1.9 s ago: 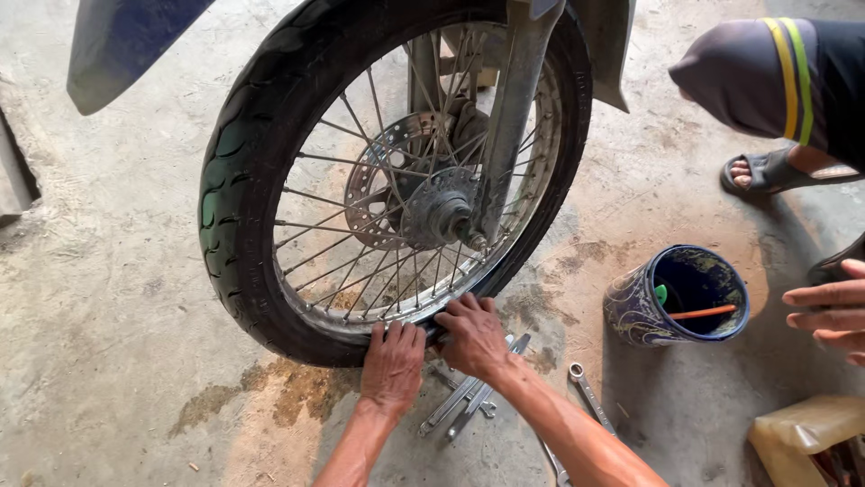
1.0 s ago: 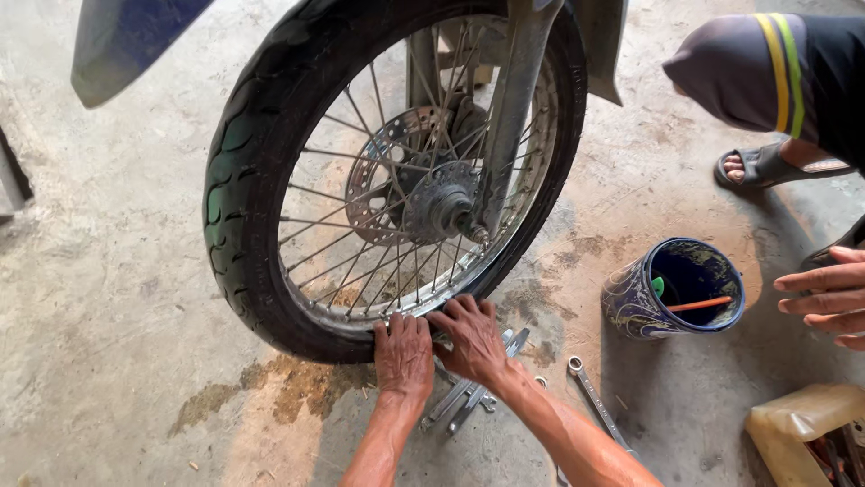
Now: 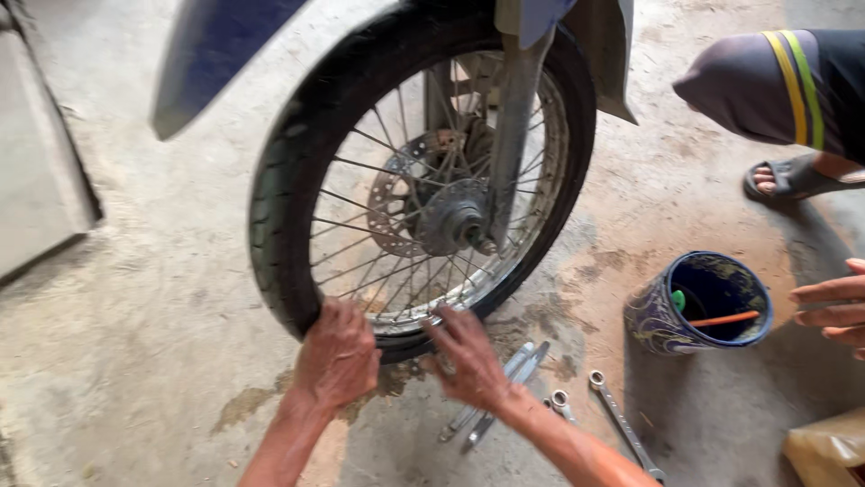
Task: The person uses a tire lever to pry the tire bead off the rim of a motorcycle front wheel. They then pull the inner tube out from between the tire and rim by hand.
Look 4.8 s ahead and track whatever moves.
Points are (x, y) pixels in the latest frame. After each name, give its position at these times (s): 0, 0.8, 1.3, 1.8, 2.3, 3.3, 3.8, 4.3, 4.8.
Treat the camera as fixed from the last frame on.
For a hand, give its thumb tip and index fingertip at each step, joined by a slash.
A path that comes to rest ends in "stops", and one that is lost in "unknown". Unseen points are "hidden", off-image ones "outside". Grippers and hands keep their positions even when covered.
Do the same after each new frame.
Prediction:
spoked motorcycle wheel with black tire: (430, 187) (421, 183) (437, 180) (441, 179) (444, 176) (444, 172) (452, 175) (451, 169) (447, 165)
left hand: (376, 354)/(358, 330) (399, 361)/(402, 327) (428, 342)/(426, 327) (432, 339)/(431, 326) (437, 325)/(431, 314) (436, 323)/(435, 310) (437, 322)/(436, 311) (440, 313)/(439, 307) (446, 312)/(447, 300)
right hand: (428, 357)/(424, 320) (440, 346)/(445, 299) (459, 335)/(467, 309) (460, 333)/(466, 310) (467, 326)/(468, 294) (457, 321)/(462, 293) (463, 323)/(461, 291) (462, 311)/(464, 300) (458, 307)/(462, 298)

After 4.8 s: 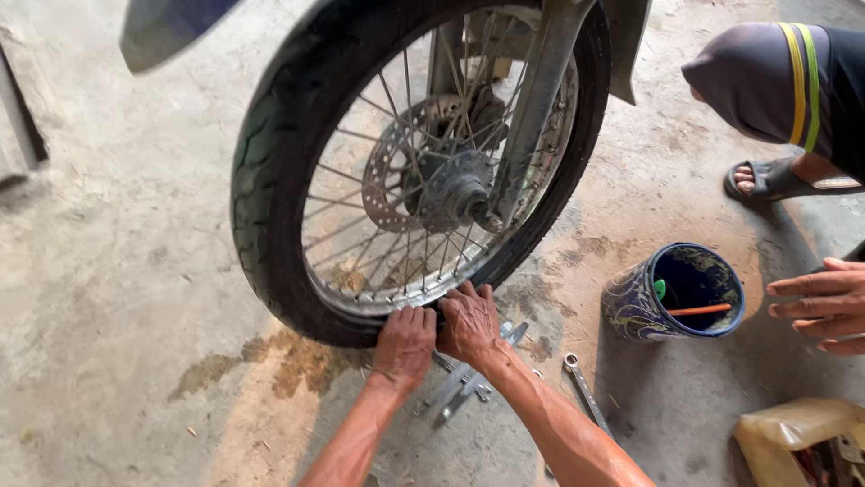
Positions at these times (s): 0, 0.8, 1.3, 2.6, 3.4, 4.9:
left hand: (424, 335)/(427, 320) (414, 342)/(420, 326) (425, 334)/(426, 314) (437, 326)/(436, 296) (455, 315)/(452, 306) (452, 324)/(448, 305)
right hand: (439, 329)/(444, 319) (441, 341)/(443, 306) (434, 340)/(442, 311) (472, 318)/(478, 298) (484, 318)/(474, 283) (462, 319)/(464, 300)

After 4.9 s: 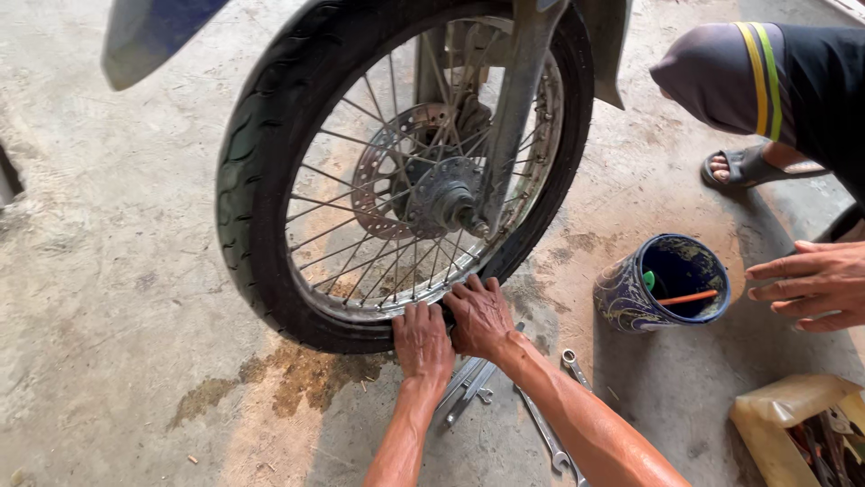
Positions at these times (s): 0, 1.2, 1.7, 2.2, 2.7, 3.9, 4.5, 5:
spoked motorcycle wheel with black tire: (414, 165) (419, 164) (420, 160) (423, 164) stops
black rubber inner tube: hidden hidden hidden hidden (497, 288) (461, 281) (476, 275) (478, 278)
left hand: (441, 333)/(436, 314) (441, 355)/(441, 325) (437, 344)/(436, 326) (437, 344)/(436, 322) (434, 343)/(433, 322) (377, 354)/(382, 334) (389, 354)/(388, 335) (381, 353)/(381, 334)
right hand: (451, 327)/(452, 308) (465, 337)/(450, 307) (448, 329)/(446, 308) (446, 303)/(447, 303) (478, 324)/(477, 325) (407, 314)/(406, 302) (418, 313)/(414, 303) (422, 323)/(415, 310)

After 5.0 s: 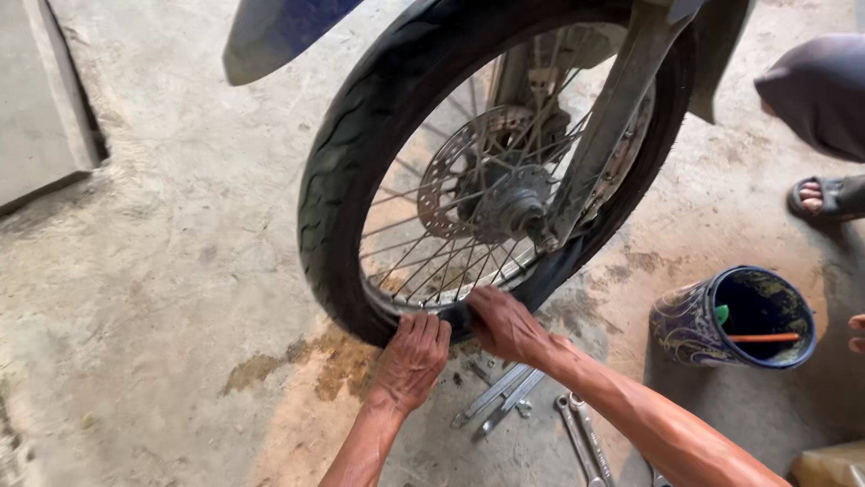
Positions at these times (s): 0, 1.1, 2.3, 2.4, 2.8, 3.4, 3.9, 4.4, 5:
spoked motorcycle wheel with black tire: (497, 169) (499, 174) (511, 176) (513, 175) (509, 174) (480, 169) (490, 169) (483, 160) (489, 164)
black rubber inner tube: (534, 287) (555, 284) (567, 278) (572, 278) (578, 270) (563, 260) (579, 257) (571, 254) (610, 249)
left hand: (429, 347)/(432, 329) (448, 350)/(449, 340) (467, 351)/(467, 339) (468, 350)/(469, 339) (468, 354)/(471, 322) (411, 337)/(408, 326) (427, 345)/(428, 325) (384, 325)/(388, 313) (423, 336)/(430, 323)
right hand: (474, 324)/(469, 311) (486, 336)/(481, 305) (492, 333)/(499, 313) (500, 330)/(501, 312) (496, 331)/(492, 290) (476, 304)/(484, 301) (494, 334)/(498, 311) (438, 324)/(443, 274) (502, 330)/(515, 311)

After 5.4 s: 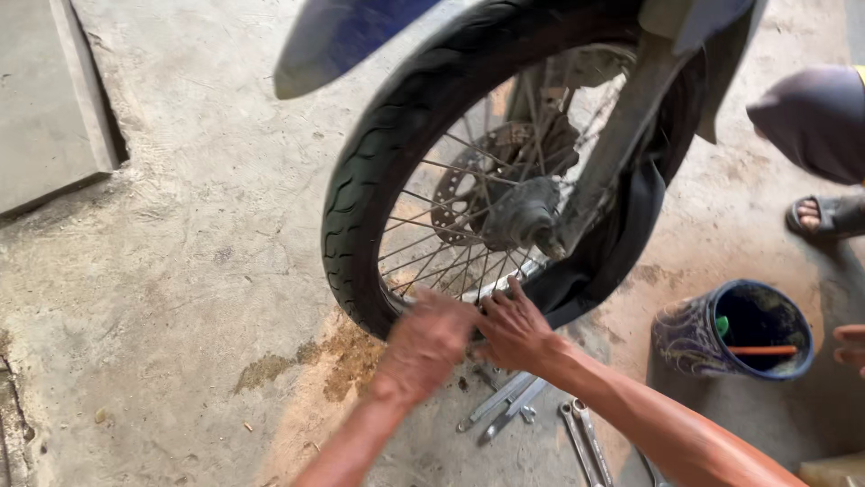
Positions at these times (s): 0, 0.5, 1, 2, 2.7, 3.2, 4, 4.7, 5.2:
black rubber inner tube: (616, 252) (617, 249) (623, 233) (652, 230) (631, 237) (669, 262) (645, 240) (675, 236) (664, 216)
left hand: (443, 328)/(442, 316) (416, 360)/(427, 329) (440, 339)/(439, 314) (454, 332)/(452, 314) (433, 305)/(418, 307) (430, 325)/(431, 313) (411, 336)/(422, 305) (429, 332)/(428, 326) (436, 338)/(455, 315)
right hand: (472, 347)/(472, 302) (469, 331)/(476, 306) (479, 326)/(492, 308) (518, 328)/(528, 314) (479, 314)/(488, 316) (513, 348)/(535, 347) (488, 309)/(474, 286) (501, 345)/(497, 341) (507, 322)/(505, 289)

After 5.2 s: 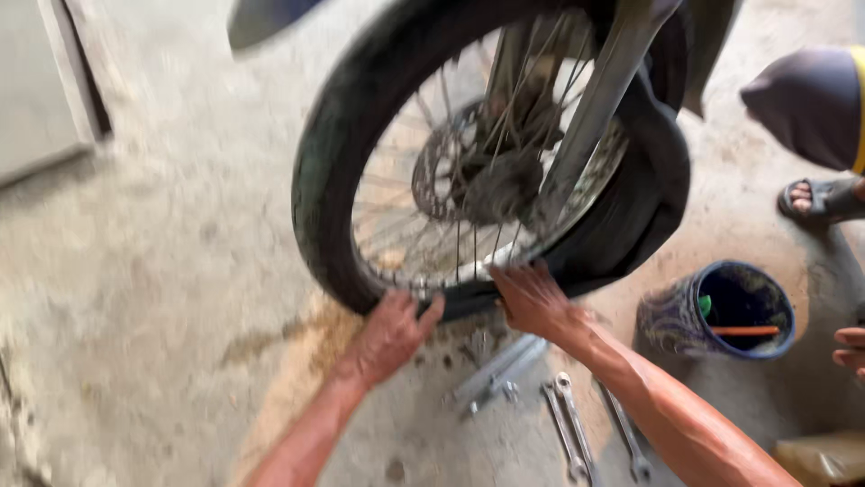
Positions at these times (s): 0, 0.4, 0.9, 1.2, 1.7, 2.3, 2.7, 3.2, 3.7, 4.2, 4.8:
spoked motorcycle wheel with black tire: (487, 153) (484, 150) (486, 153) (480, 155) (492, 160) (488, 151) (483, 153) (486, 154) (492, 155) (470, 160) (477, 155)
black rubber inner tube: (649, 203) (619, 197) (610, 167) (598, 184) (593, 208) (593, 187) (583, 192) (572, 215) (571, 231) (582, 186) (577, 197)
left hand: (416, 323)/(436, 300) (368, 295)/(364, 276) (416, 319)/(418, 301) (422, 315)/(427, 304) (424, 332)/(431, 317) (391, 308)/(406, 286) (388, 302)/(379, 291) (379, 320)/(385, 299) (378, 334)/(387, 311) (432, 332)/(436, 310) (374, 312)/(374, 290)
right hand: (490, 308)/(488, 276) (415, 323)/(433, 288) (469, 314)/(484, 279) (501, 308)/(499, 306) (538, 304)/(526, 294) (466, 312)/(466, 279) (470, 290)/(465, 287) (474, 337)/(481, 334) (524, 299)/(522, 304) (539, 289)/(562, 254) (466, 300)/(472, 269)

